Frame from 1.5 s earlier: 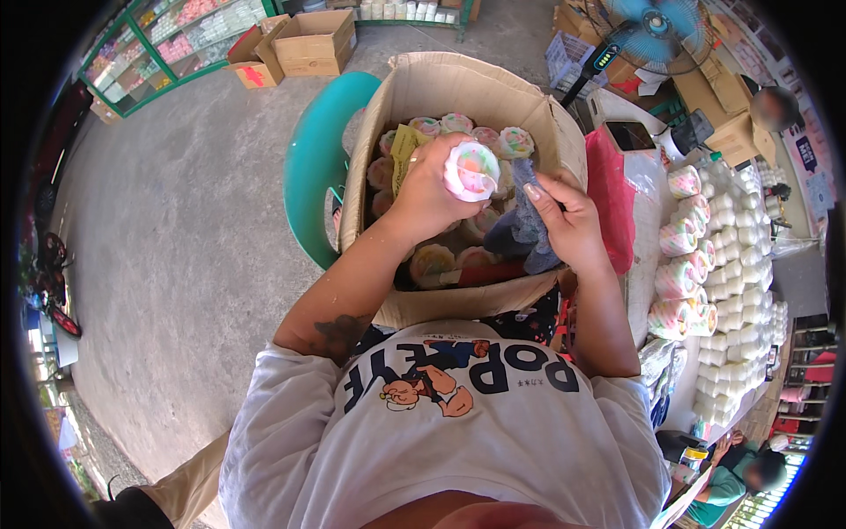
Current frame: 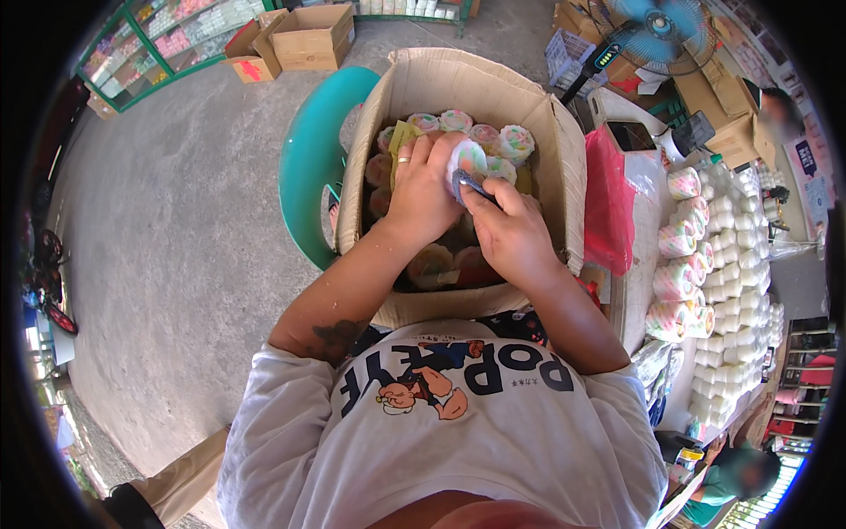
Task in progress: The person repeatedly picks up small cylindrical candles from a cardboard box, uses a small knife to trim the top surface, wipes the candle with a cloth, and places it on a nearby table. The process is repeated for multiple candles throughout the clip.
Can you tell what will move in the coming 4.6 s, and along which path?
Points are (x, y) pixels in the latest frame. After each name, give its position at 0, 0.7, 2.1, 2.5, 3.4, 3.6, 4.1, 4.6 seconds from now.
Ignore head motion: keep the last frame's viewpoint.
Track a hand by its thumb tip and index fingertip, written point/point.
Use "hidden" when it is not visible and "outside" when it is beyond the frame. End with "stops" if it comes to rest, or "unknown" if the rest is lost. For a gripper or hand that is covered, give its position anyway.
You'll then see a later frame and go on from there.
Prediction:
pink and white marbled candle: (465, 169) (469, 168) (469, 171) (465, 166) (442, 161) (455, 166) (461, 175) (450, 149)
blue-gray cloth: (468, 186) (471, 195) (511, 207) (500, 199) (510, 160) (515, 178) stops
red-handled knife: (473, 275) (473, 275) (473, 275) (473, 275) (473, 275) (473, 275) (477, 279) (520, 193)
left hand: (468, 187)/(461, 137) (467, 184)/(463, 137) (473, 191)/(466, 138) (473, 181)/(465, 134) (462, 160)/(436, 135) (470, 157)/(448, 135) (476, 165)/(477, 149) (479, 176)/(433, 128)
right hand: (480, 219)/(466, 190) (481, 220)/(469, 198) (517, 167)/(507, 141) (500, 186)/(485, 159) (494, 193)/(504, 180) (490, 271)/(494, 252) (496, 279)/(489, 263) (534, 218)/(542, 177)

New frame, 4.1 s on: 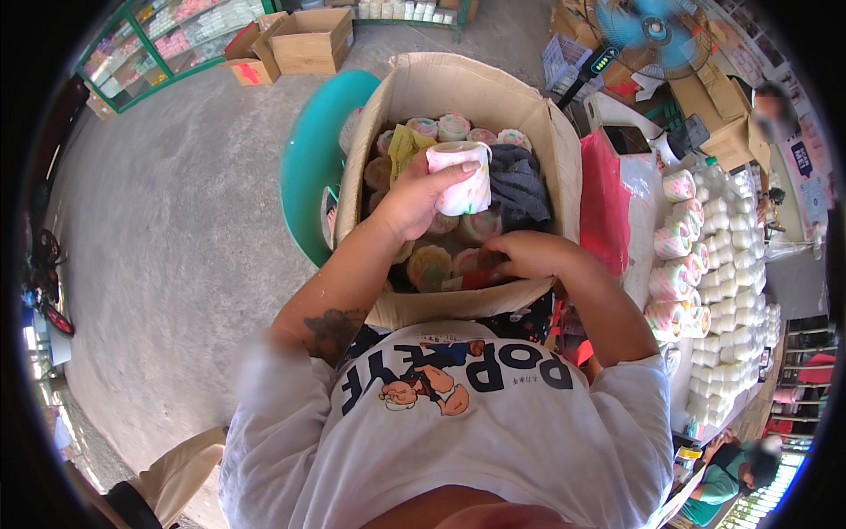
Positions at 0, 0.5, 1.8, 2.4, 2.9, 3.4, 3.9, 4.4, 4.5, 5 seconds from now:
pink and white marbled candle: (460, 177) (449, 152) (451, 156) (444, 152) (439, 150) stops
red-handled knife: (476, 278) (524, 192) (530, 205) (516, 215) (505, 219) (498, 224) (503, 220) (504, 217) (506, 215) (508, 212)
left hand: (475, 168)/(475, 152) (477, 179)/(433, 132) (479, 187)/(445, 129) (474, 180)/(433, 126) (470, 176)/(426, 125) (465, 170)/(418, 122) stops
right hand: (494, 280)/(487, 265) (531, 219)/(539, 179) (535, 230)/(540, 193) (520, 235)/(519, 205) (511, 242)/(509, 210) (504, 247)/(504, 211) (506, 245)/(506, 214) (506, 242)/(507, 210) (509, 238)/(510, 207) (514, 233)/(511, 202)

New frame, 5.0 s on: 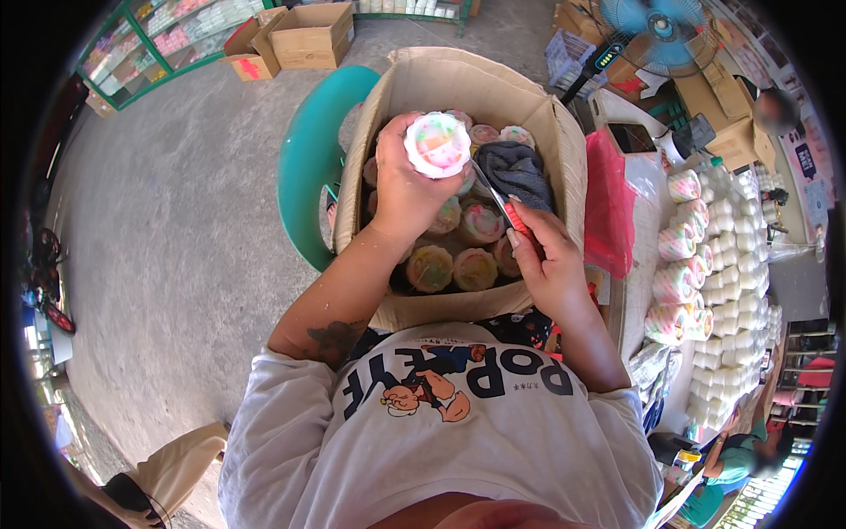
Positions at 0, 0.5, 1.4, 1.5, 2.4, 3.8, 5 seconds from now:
pink and white marbled candle: (438, 145) (446, 150) (468, 183) (468, 182) (446, 162) (719, 352) (696, 359)
blue-gray cloth: (516, 179) (516, 179) (516, 179) (516, 179) (531, 182) (543, 180) (543, 180)
red-handled knife: (512, 213) (521, 219) (520, 216) (523, 204) (482, 255) stops
left hand: (465, 169)/(417, 118) (466, 174)/(430, 120) (461, 208)/(474, 151) (463, 208)/(476, 151) (470, 185)/(451, 138) (497, 251)/(502, 196) (460, 170)/(464, 156)
right hand: (517, 234)/(515, 202) (522, 244)/(522, 211) (549, 227)/(535, 210) (552, 223)/(537, 206) (517, 150)/(516, 140) (705, 330)/(721, 346) (459, 118)/(464, 90)

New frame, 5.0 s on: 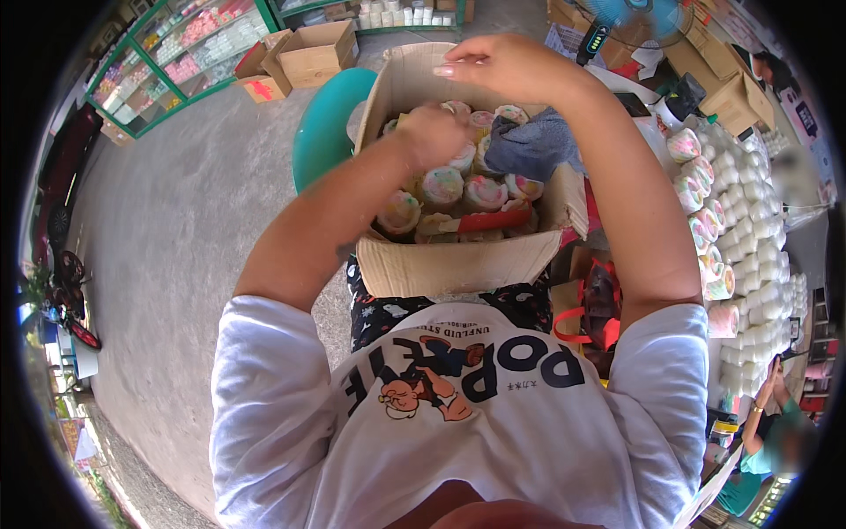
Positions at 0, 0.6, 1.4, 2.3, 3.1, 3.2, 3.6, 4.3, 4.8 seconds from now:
blue-gray cloth: (533, 145) (507, 147) (542, 150) (539, 155) (539, 158) (533, 158) (502, 184) stops
red-handled knife: (484, 221) (484, 221) (484, 221) (484, 221) (484, 221) (484, 221) (464, 217) (540, 139) (497, 139)
pink and green speckled candle: hidden hidden (501, 112) (480, 112) stops
white, yellow and green swirled candle: (486, 155) (486, 155) (486, 155) (486, 155) (492, 118) (485, 108) (442, 96) (462, 101) (455, 110)
left hand: (455, 146)/(459, 134) (413, 104)/(411, 98) (502, 133)/(503, 99) (494, 128)/(473, 99) (494, 142)/(482, 91) (495, 118)/(472, 80) (440, 70)/(455, 77) (475, 131)/(453, 74) (463, 138)/(443, 82)
right hand: (436, 85)/(443, 68) (499, 136)/(519, 122) (504, 201)/(516, 187) (512, 209)/(524, 192) (518, 210)/(524, 194) (513, 208)/(520, 189) (475, 226)/(478, 209) (529, 139)/(529, 114) (490, 149)/(496, 125)

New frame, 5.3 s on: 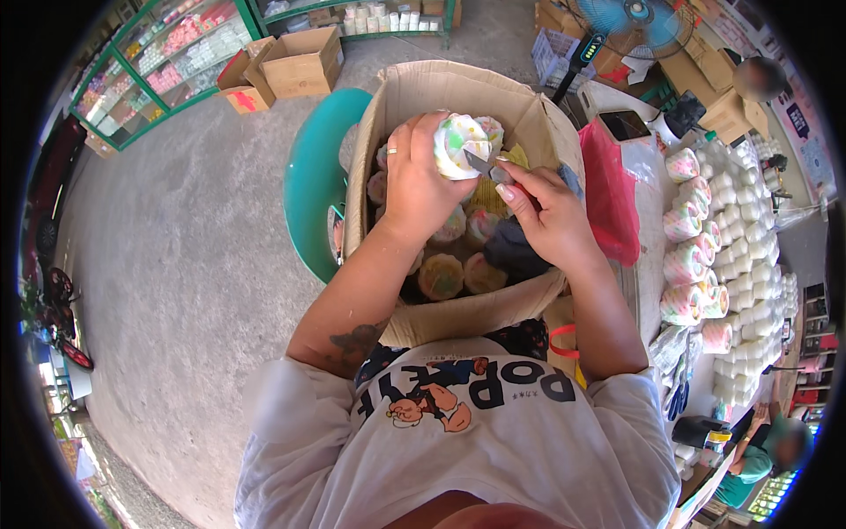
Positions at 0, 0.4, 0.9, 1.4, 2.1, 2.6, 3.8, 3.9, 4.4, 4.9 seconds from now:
red-handled knife: (508, 183) (514, 200) (470, 263) (478, 266) (515, 291) stops
white, yellow and green swirled candle: (461, 147) (422, 143) (443, 147) (448, 152) (464, 169) (440, 162) (451, 172) (446, 181) (445, 227) (440, 154)
blue-handled scissors: (677, 398) (677, 398) (677, 398) (677, 398) (677, 398) (677, 398) (671, 316) (585, 266) (523, 233) (487, 246)
left hand: (470, 172)/(445, 114) (444, 125)/(420, 114) (404, 104)/(454, 119) (410, 111)/(456, 119) (435, 122)/(472, 138) (406, 119)/(439, 126) (405, 129)/(460, 141) (399, 145)/(458, 152) (396, 200)/(447, 199) (461, 157)/(431, 120)
right hand: (505, 189)/(505, 166) (504, 211)/(519, 193) (466, 278)/(467, 261) (479, 275)/(473, 247) (478, 209)/(493, 202) (658, 336)/(661, 329) (652, 321)/(675, 311) (590, 292)/(617, 271) (543, 250)/(557, 228) (513, 263)/(514, 238)

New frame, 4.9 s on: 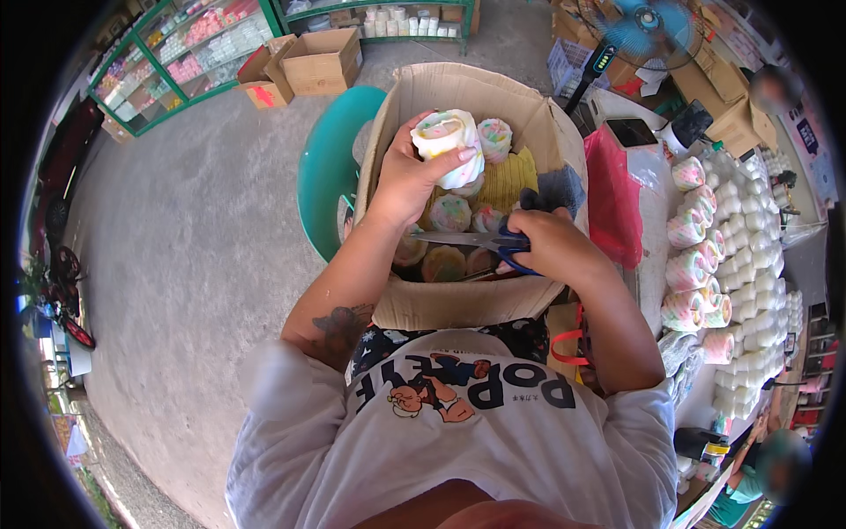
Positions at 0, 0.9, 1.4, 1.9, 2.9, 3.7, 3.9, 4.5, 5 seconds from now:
blue-gray cloth: (555, 194) (555, 194) (555, 194) (555, 194) (486, 145) (531, 178) (501, 179) (521, 178) (510, 191)
white, yellow and green swirled candle: (449, 148) (441, 150) (438, 150) (451, 150) (479, 150) (493, 162) (483, 164) stops
blue-handled scissors: (492, 241) (506, 215) (533, 215) (480, 255) (477, 248) stops
left hand: (469, 151)/(443, 117) (462, 174)/(423, 122) (468, 174)/(420, 124) (477, 177)/(433, 119) (495, 180)/(482, 126) (491, 180)/(488, 132) (489, 179)/(485, 131) stops
right hand: (516, 259)/(518, 235) (491, 255)/(528, 232) (528, 248)/(551, 236) (497, 262)/(491, 242) (500, 152)/(506, 135) (529, 169)/(518, 142) (517, 197)/(502, 176) (526, 181)/(512, 165) (516, 179)/(506, 161)

